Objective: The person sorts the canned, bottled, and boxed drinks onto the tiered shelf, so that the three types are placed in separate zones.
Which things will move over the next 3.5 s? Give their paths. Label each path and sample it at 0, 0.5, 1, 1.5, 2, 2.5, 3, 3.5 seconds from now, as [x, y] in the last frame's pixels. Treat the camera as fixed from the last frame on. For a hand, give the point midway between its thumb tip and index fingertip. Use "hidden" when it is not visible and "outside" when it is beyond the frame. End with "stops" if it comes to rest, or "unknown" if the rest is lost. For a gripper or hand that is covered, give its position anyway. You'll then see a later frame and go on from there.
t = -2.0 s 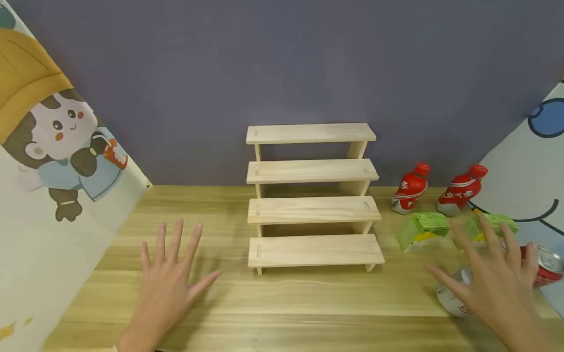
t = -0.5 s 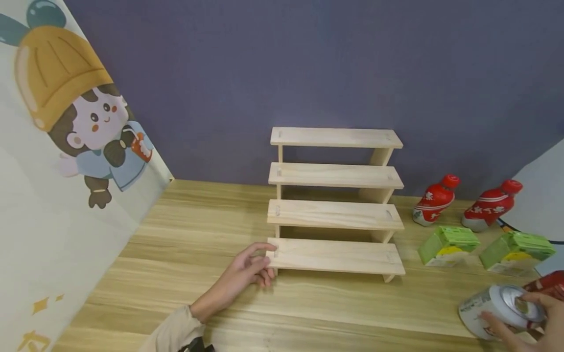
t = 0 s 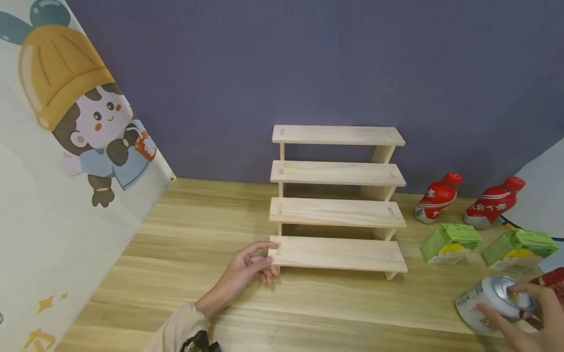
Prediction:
white drink can: [493, 304] [478, 281] [454, 254] [425, 218] [399, 182] [365, 147] [336, 117] hidden
right hand: [509, 301] [485, 280] [463, 256] [432, 222] [408, 184] [368, 147] [336, 109] unknown

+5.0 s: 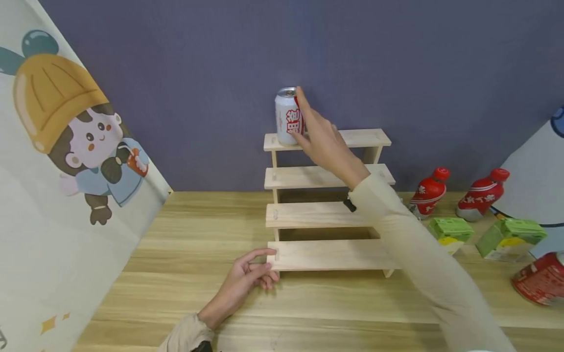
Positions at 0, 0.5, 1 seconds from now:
right hand: [297, 110] [326, 148] [362, 176]

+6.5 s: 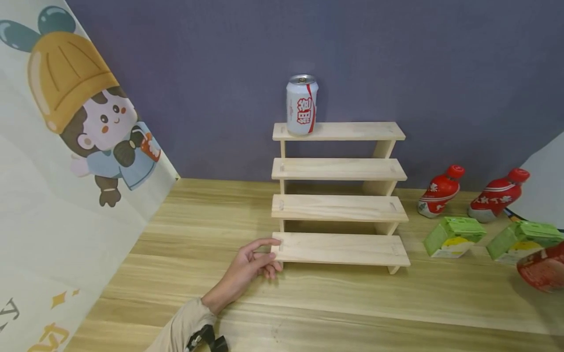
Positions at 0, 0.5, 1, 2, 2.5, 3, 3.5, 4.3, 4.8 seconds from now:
red drink can: hidden hidden [535, 223] [512, 201] [481, 178] [448, 157] [419, 140] [384, 118] [373, 107]

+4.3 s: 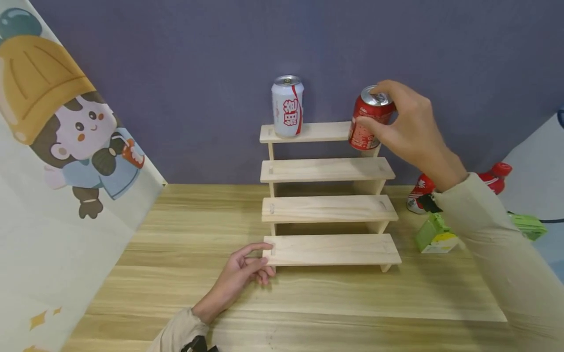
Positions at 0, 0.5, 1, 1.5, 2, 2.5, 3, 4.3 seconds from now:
red drink can: [371, 118] [360, 107] [354, 105] stops
right hand: [370, 106] [356, 91] [351, 85] [352, 85] [356, 82] [369, 98] [384, 138] [431, 204]

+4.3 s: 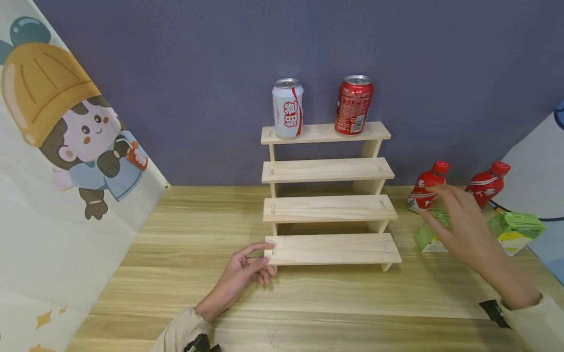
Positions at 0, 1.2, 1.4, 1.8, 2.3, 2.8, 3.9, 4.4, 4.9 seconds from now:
green juice box: [433, 234] [437, 232] [437, 232] [439, 232] [438, 232] [436, 227] [419, 197] [384, 182] [336, 161]
right hand: [429, 203] [443, 221] [443, 222] [444, 223] [440, 222] [439, 219] [418, 188] [381, 166] [330, 142]

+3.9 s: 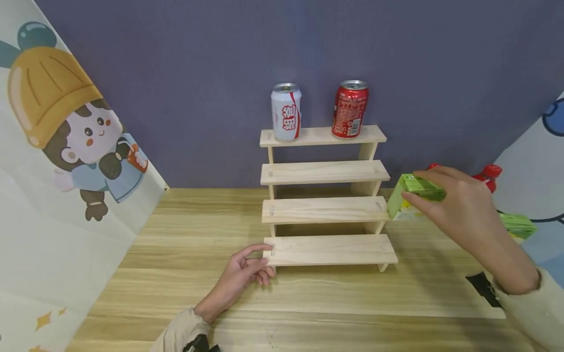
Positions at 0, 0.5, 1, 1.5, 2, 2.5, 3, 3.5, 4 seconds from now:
green juice box: [413, 197] [379, 181] [333, 162] [304, 152] stops
right hand: [413, 188] [376, 167] [327, 144] [296, 136] [292, 140] [298, 141] [320, 152] [342, 178] [363, 197]

